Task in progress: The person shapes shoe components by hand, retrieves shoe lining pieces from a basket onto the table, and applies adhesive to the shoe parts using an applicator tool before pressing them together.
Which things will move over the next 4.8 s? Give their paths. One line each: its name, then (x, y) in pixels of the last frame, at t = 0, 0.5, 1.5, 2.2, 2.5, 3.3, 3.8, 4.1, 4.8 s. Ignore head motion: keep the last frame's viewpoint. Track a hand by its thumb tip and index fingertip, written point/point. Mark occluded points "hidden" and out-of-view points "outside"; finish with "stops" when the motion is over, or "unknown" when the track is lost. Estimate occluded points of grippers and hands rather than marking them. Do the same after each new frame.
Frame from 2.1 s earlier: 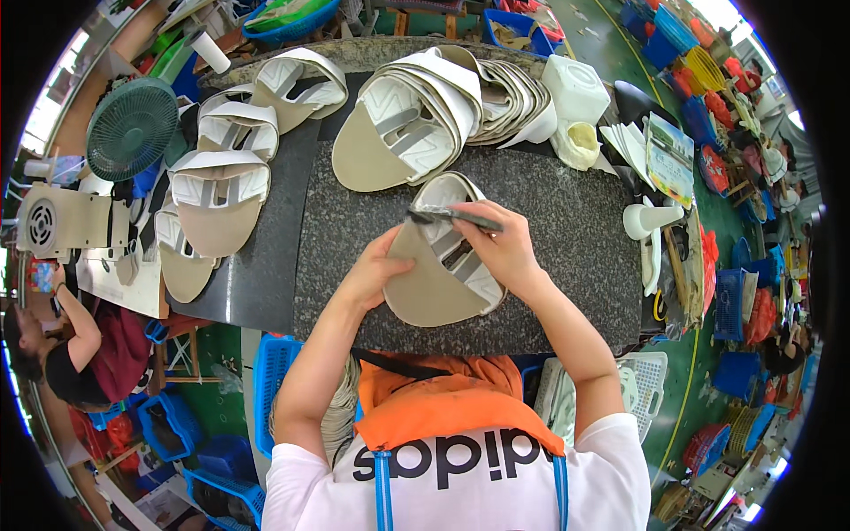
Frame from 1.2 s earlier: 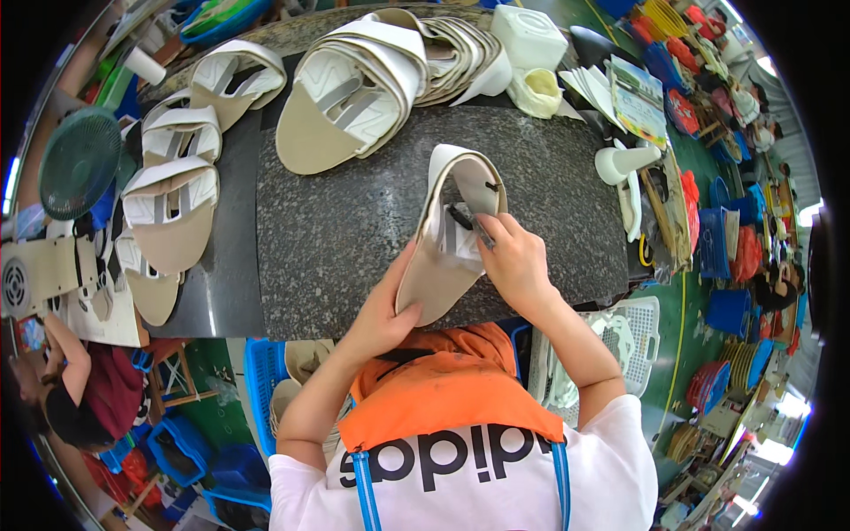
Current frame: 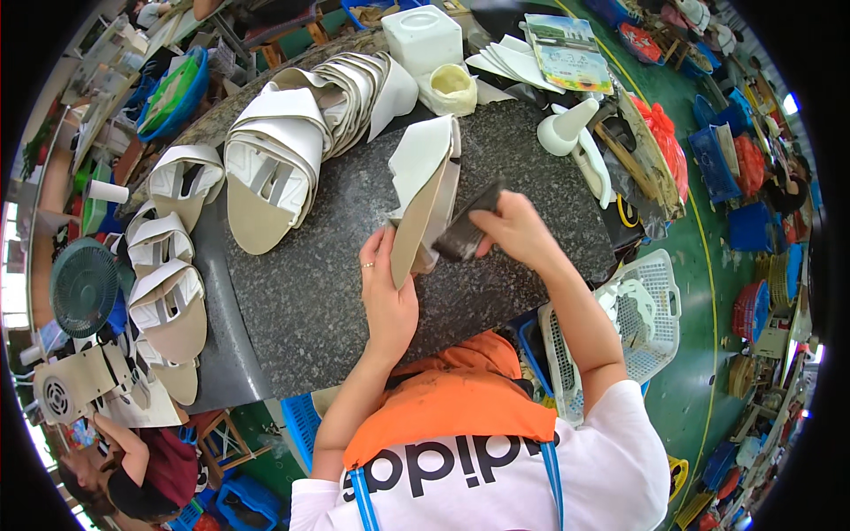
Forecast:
beige and white shoe upper: (424, 196) (404, 204) (360, 236) (356, 157) (334, 205) (342, 257) (333, 263) (319, 257) (340, 258)
dark adhesive applicator: (469, 223) (507, 168) (377, 230) (384, 147) (481, 70) (465, 68) stops
left hand: (394, 262)/(395, 231) (354, 269)/(350, 222) (334, 257)/(322, 226) (334, 124)/(338, 118) (286, 214)/(278, 176) (303, 294)/(274, 269) (326, 315)/(328, 301) (344, 320)/(339, 310) (354, 314)/(349, 310)
right hand: (476, 210)/(470, 212) (514, 163)/(509, 167) (399, 242)/(377, 238) (410, 165)/(388, 153) (469, 86)/(483, 88) (380, 299)/(376, 289) (380, 313)/(375, 309) (369, 305)/(367, 297) (378, 291)/(376, 287)

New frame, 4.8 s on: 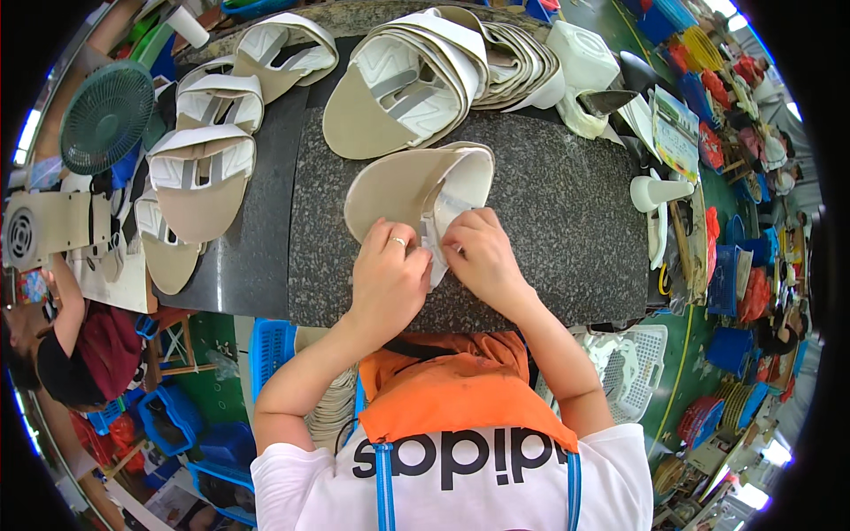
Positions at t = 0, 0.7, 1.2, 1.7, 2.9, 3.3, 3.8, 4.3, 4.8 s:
beige and white shoe upper: (420, 203) (424, 199) (430, 200) (430, 195) (486, 242) (486, 242) (486, 242) (486, 242) (329, 181)
small tan strip: hidden hidden hidden hidden (510, 295) (619, 183) (562, 122) hidden hidden
left hand: (425, 263)/(425, 257) (426, 258)/(431, 249) (425, 260)/(433, 244) (423, 255)/(432, 244) (459, 292)/(486, 275) (601, 171)/(601, 170) (560, 107)/(563, 107) (446, 298)/(450, 221) (277, 216)/(279, 199)
right hand: (450, 251)/(451, 246) (447, 260)/(449, 250) (447, 256)/(447, 253) (445, 258)/(447, 254) (472, 280)/(471, 260) (596, 253)/(593, 242) (559, 264)/(556, 253) (556, 260)/(567, 228) (545, 253)/(544, 217)

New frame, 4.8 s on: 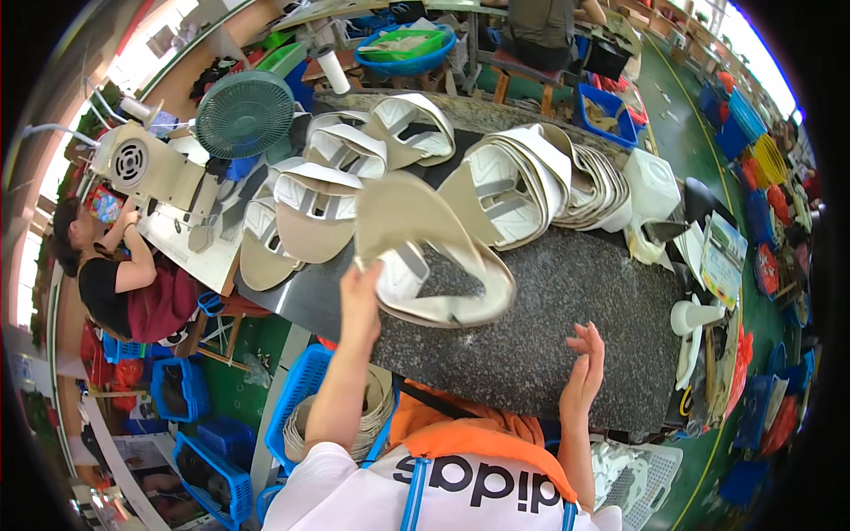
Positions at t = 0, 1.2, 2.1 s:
beige and white shoe upper: (428, 252) (364, 109) (364, 109)
nested beige and white shoe uppers: (511, 189) (507, 201) (458, 209)
left hand: (378, 265)/(382, 252) (469, 192)/(449, 170) (403, 203)/(402, 195)
right hand: (581, 355)/(588, 325) (673, 234)/(687, 233) (659, 229)/(664, 217)

